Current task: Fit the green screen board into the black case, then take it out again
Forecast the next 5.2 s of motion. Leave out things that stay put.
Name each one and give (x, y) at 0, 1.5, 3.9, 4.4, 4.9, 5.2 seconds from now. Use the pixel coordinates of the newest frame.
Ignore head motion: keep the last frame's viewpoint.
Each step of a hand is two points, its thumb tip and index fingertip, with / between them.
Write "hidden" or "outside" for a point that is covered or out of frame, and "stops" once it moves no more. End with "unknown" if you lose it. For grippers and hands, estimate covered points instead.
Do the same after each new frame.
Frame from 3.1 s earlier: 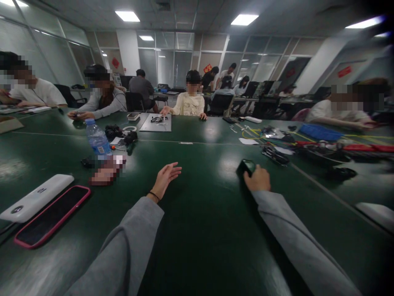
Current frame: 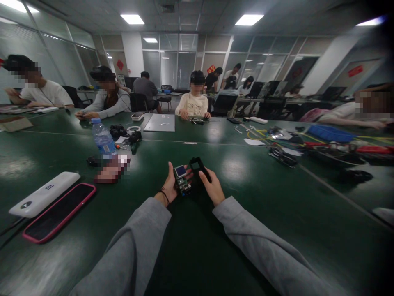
black case: (201, 170) (327, 191) (327, 191) (283, 170) (191, 176) (191, 177)
left hand: (170, 163)/(188, 167) (167, 163)/(183, 165) (173, 164)/(180, 162) (174, 164)/(179, 161) (177, 165)/(178, 161) (178, 166)/(179, 162)
right hand: (200, 174)/(202, 167) (278, 177)/(293, 164) unknown

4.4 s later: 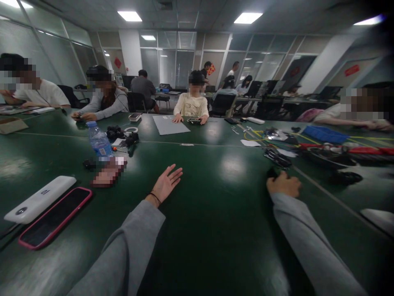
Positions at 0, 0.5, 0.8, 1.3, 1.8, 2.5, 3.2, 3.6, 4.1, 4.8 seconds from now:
black case: (274, 175) (182, 185) (182, 185) (180, 186) (185, 179) (183, 177) (184, 176) (179, 182) (174, 182) (178, 185)
left hand: (170, 168)/(175, 165) (173, 169)/(174, 164) (174, 170)/(175, 165) (173, 169)/(174, 165) (179, 173)/(183, 169) (181, 177)/(179, 169) (181, 178)/(179, 170) (167, 166)/(186, 170) (162, 167)/(178, 170) (167, 169)/(185, 176)
right hand: (261, 175)/(269, 170) (183, 192)/(183, 175) (182, 193)/(186, 172) (184, 191)/(184, 181) (195, 175)/(190, 176) (192, 177)/(185, 177) (189, 180)/(187, 178) (186, 180)/(180, 181) (181, 184)/(184, 180) (178, 191)/(180, 176)

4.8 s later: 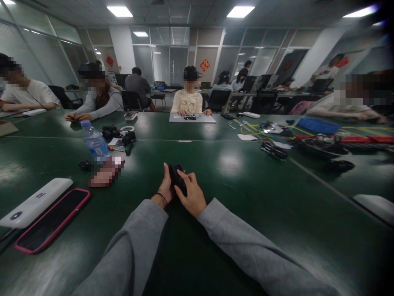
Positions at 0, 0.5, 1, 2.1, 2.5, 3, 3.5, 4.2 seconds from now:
green circuit board with screen: hidden hidden (173, 177) (176, 179) (173, 177) (172, 176) (173, 176) (179, 169)
black case: (178, 179) (178, 177) (185, 174) (192, 170) (234, 166) (301, 178) stops
left hand: (166, 165)/(184, 171) (164, 165)/(184, 169) (164, 164)/(182, 168) (163, 164)/(180, 165) (162, 164)/(179, 165) (161, 164)/(178, 164) (160, 164)/(176, 164) (157, 162)/(176, 161)
right hand: (177, 187)/(179, 171) (180, 185)/(183, 169) (188, 179)/(191, 165) (188, 178)/(197, 165) (236, 171)/(246, 166) (294, 180)/(311, 180) unknown

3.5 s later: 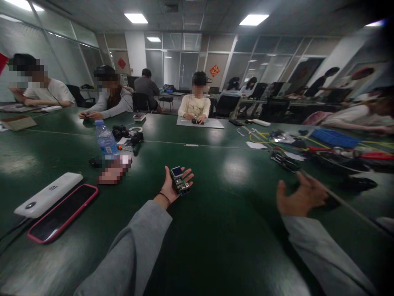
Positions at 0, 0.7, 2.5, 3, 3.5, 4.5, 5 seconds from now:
green circuit board with screen: (180, 180) (187, 174) hidden hidden (186, 175) (191, 176) (190, 176)
black case: (321, 200) (321, 200) (321, 200) (237, 186) (186, 177) (192, 176) (191, 176)
left hand: (168, 166)/(183, 168) (165, 164)/(184, 164) (169, 164)/(184, 164) (169, 164)/(183, 164) (165, 164)/(176, 162) (187, 176)/(183, 168) (188, 177)/(182, 167)

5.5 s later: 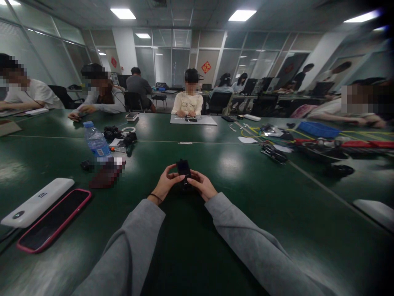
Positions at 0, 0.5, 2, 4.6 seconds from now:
green circuit board with screen: (184, 174) (187, 176) hidden (174, 178)
black case: (184, 174) (187, 176) (181, 179) (320, 194)
left hand: (182, 177)/(177, 165) (177, 168)/(182, 167) (168, 166)/(185, 171) (166, 166)/(179, 167)
right hand: (190, 180)/(189, 171) (190, 178)/(188, 172) (181, 187)/(187, 170) unknown

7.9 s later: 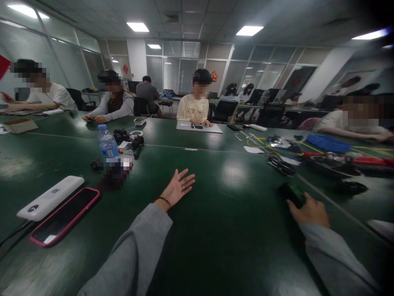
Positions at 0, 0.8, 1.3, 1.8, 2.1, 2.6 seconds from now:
black case: hidden (189, 189) (192, 187) (194, 187) (198, 184) (200, 183)
left hand: (178, 171)/(188, 170) (182, 173)/(190, 177) (185, 174)/(194, 176) (187, 176)/(195, 177) (180, 173)/(190, 176) (177, 172)/(190, 173)

